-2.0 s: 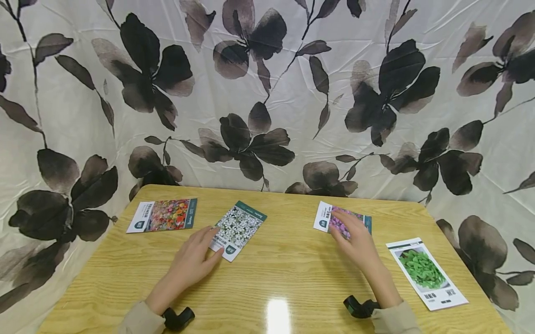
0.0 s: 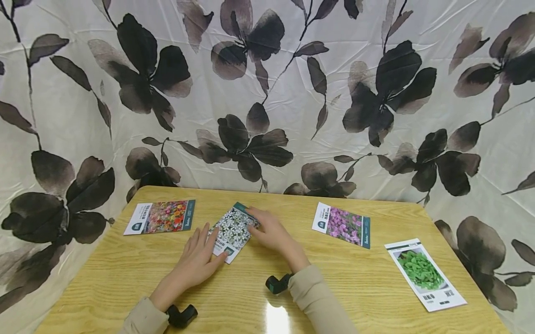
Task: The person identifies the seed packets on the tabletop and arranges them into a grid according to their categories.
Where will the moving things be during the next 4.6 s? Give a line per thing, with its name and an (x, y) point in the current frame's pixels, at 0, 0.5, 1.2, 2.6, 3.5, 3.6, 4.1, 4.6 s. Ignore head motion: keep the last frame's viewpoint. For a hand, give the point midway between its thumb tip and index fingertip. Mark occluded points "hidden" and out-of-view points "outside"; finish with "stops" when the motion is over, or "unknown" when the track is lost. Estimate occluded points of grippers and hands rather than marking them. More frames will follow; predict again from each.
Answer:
left hand: (216, 238) (217, 239) (220, 242) (217, 235) (218, 227) stops
right hand: (239, 218) (232, 228) (232, 229) (230, 235) (227, 247) (226, 248) (228, 249) (232, 237)

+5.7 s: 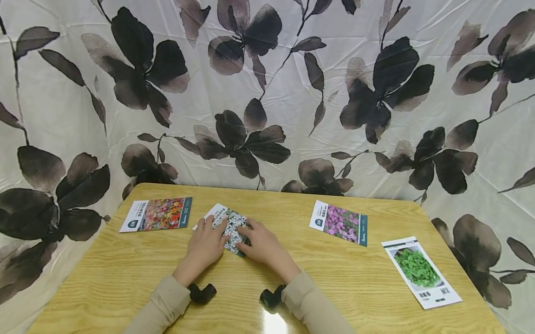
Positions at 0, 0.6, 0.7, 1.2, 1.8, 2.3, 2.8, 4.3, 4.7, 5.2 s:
white-flower seed packet: (230, 229) (233, 230) (234, 231) (237, 233) (241, 232) (246, 225) (249, 218) stops
left hand: (221, 226) (221, 227) (221, 227) (224, 228) (232, 228) (238, 221) (242, 215) (242, 215) (242, 212) (242, 210)
right hand: (229, 234) (233, 240) (233, 242) (232, 247) (233, 249) (238, 242) (242, 234) (241, 234) (240, 235) (245, 229)

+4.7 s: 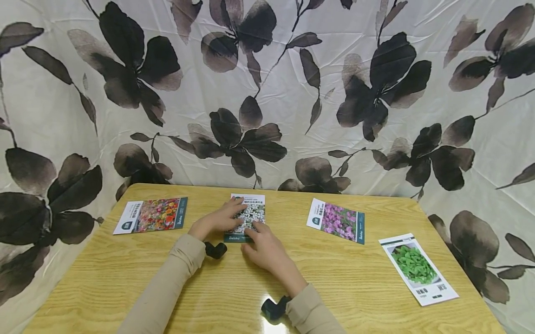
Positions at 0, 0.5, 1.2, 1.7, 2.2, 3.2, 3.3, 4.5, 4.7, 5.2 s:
left hand: (238, 211) (239, 209) (267, 210) (290, 213) (315, 220) (324, 228) (324, 228) (319, 231) (317, 234) (313, 236)
right hand: (237, 235) (242, 229) (279, 211) (307, 213) (329, 214) (334, 221) (334, 222) (329, 230) (327, 232) (323, 237)

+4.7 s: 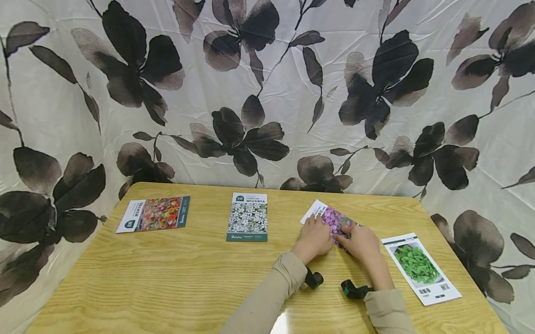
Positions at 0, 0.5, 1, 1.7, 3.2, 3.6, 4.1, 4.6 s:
purple-flower seed packet: (334, 225) (332, 228) (329, 230) (324, 233) (315, 240) (312, 242) (309, 243) (308, 245)
left hand: (319, 233) (316, 234) (313, 228) (312, 230) (305, 239) (302, 241) stops
right hand: (329, 231) (325, 236) (325, 245) (318, 250) (308, 257) (303, 238) (301, 241) (299, 248)

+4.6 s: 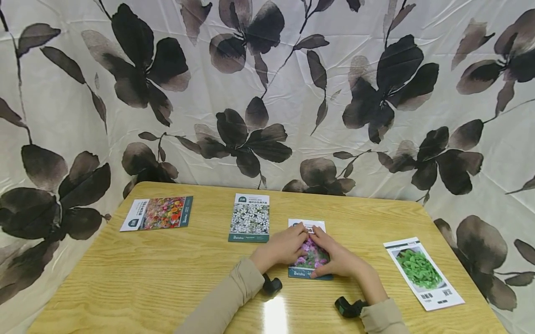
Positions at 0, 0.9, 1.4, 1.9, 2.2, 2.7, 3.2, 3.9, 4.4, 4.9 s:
purple-flower seed packet: (309, 247) (308, 247) (305, 243) (302, 239) (302, 235) (299, 229) (298, 224) stops
left hand: (300, 244) (298, 251) (294, 245) (292, 240) (290, 241) (288, 244) stops
right hand: (301, 250) (298, 252) (293, 244) (292, 240) (293, 236) unknown

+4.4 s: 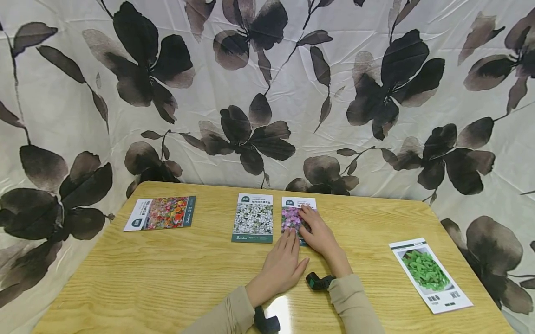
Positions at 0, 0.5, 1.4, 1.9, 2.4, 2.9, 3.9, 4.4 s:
right hand: (291, 217) (291, 217) (292, 218) (292, 219) (299, 222) (300, 228) (312, 247) (324, 258)

